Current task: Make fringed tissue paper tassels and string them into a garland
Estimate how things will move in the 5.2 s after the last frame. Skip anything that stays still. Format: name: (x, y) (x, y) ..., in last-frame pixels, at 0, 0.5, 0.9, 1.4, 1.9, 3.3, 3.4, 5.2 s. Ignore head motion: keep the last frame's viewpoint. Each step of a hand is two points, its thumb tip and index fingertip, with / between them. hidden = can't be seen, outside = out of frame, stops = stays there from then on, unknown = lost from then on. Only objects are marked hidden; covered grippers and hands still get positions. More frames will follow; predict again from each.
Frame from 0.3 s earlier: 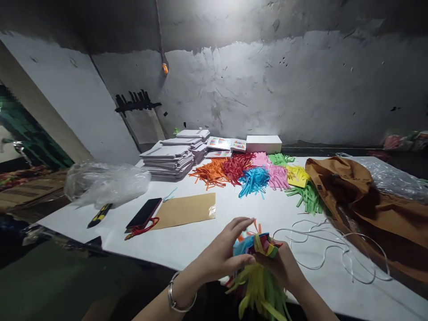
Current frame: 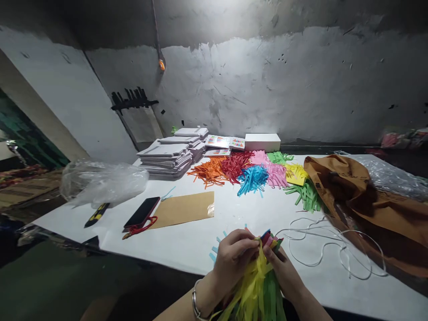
multicolored tissue tassel bundle: (259, 275) (258, 278) (261, 278) (253, 274) (255, 274) (266, 283) (267, 284) hidden
white string: (329, 244) (329, 244) (329, 244) (329, 244) (329, 244) (329, 244) (329, 244) (301, 236)
left hand: (255, 245)/(261, 245) (249, 254)/(264, 252) (241, 265)/(252, 269) (242, 257)/(249, 257) (240, 252)/(239, 257) (273, 302)/(266, 241) (273, 304)/(273, 255) unknown
right hand: (263, 246)/(255, 247) (257, 247)/(254, 246) (261, 246)/(253, 250) (257, 262)/(249, 249) (263, 264)/(257, 247) (256, 257)/(259, 273) (255, 257)/(260, 272) (259, 230)/(263, 239)

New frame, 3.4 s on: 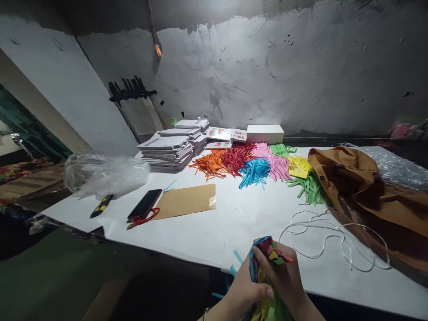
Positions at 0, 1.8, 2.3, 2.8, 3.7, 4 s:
multicolored tissue tassel bundle: (267, 276) hidden (241, 228) (241, 225) (251, 239) (264, 249)
white string: (331, 236) (303, 231) (313, 251) (255, 222) (264, 215) (265, 218)
right hand: (256, 250)/(261, 265) (260, 224)/(264, 232) (261, 218)/(263, 227) (261, 219)/(262, 227) (268, 209)/(267, 216) (268, 215)/(262, 215)

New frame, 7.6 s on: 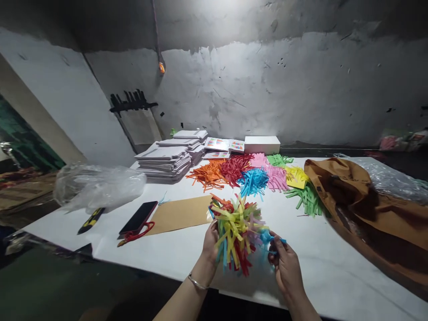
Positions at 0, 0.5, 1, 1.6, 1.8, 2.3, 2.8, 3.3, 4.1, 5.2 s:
multicolored tissue tassel bundle: (237, 229) (237, 232) (241, 238) (242, 243) (241, 242) (245, 243) (246, 247) (250, 245) (245, 248) (245, 248)
left hand: (227, 219)/(226, 219) (226, 220)/(231, 219) (229, 226)/(230, 215) (233, 229)/(235, 215) (233, 228)/(235, 214) (232, 229)/(234, 216) (238, 237)/(241, 228) (240, 240)/(242, 232) (235, 226)/(236, 219) (235, 225)/(236, 220)

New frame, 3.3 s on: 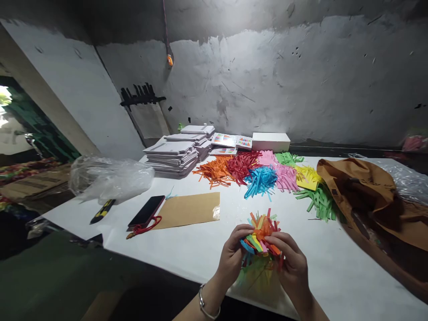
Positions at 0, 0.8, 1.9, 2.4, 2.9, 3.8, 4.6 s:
multicolored tissue tassel bundle: (261, 250) (255, 252) (255, 252) (262, 261) (258, 255) (254, 256) (249, 265)
left hand: (249, 243)/(252, 235) (244, 228)/(245, 220) (244, 226)/(244, 221) (253, 236)/(252, 230) (249, 228)/(248, 223) (244, 223)/(244, 217) (251, 227)/(249, 230)
right hand: (272, 250)/(266, 241) (276, 240)/(274, 229) (274, 243)/(271, 239) (257, 224)/(253, 218) (264, 232)/(259, 230) (282, 232)/(281, 229) (258, 259)/(249, 260)

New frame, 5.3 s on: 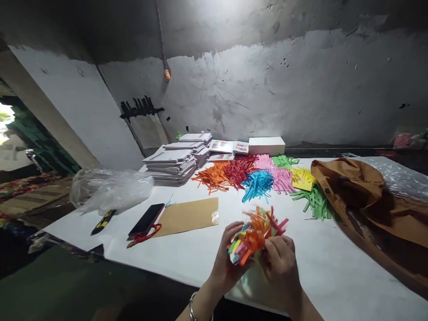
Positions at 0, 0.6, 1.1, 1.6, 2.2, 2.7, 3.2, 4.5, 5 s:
multicolored tissue tassel bundle: (257, 239) (258, 242) (256, 247) (263, 258) (268, 259) (251, 262) (218, 220) (240, 262) (244, 217)
white string: (257, 241) (249, 244) (257, 252) (257, 271) (238, 238) (230, 241) hidden (272, 226) (297, 236)
left hand: (250, 261)/(243, 231) (242, 283)/(252, 274) (244, 290)/(255, 289) (253, 315)/(260, 309) (222, 268)/(223, 258) (213, 250)/(216, 239) (202, 224)/(198, 217) (227, 267)/(233, 272) unknown
right hand: (263, 248)/(258, 245) (274, 263)/(269, 256) (282, 257)/(279, 262) (272, 269)/(267, 272) (263, 263)/(275, 272) (288, 217)/(292, 222) unknown

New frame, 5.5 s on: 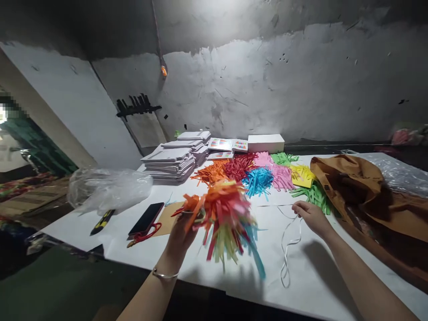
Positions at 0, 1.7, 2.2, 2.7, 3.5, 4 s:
multicolored tissue tassel bundle: hidden hidden (181, 196) (214, 187) (206, 201) (212, 227)
white string: (289, 241) hidden (283, 228) (283, 228) (300, 231) (309, 232)

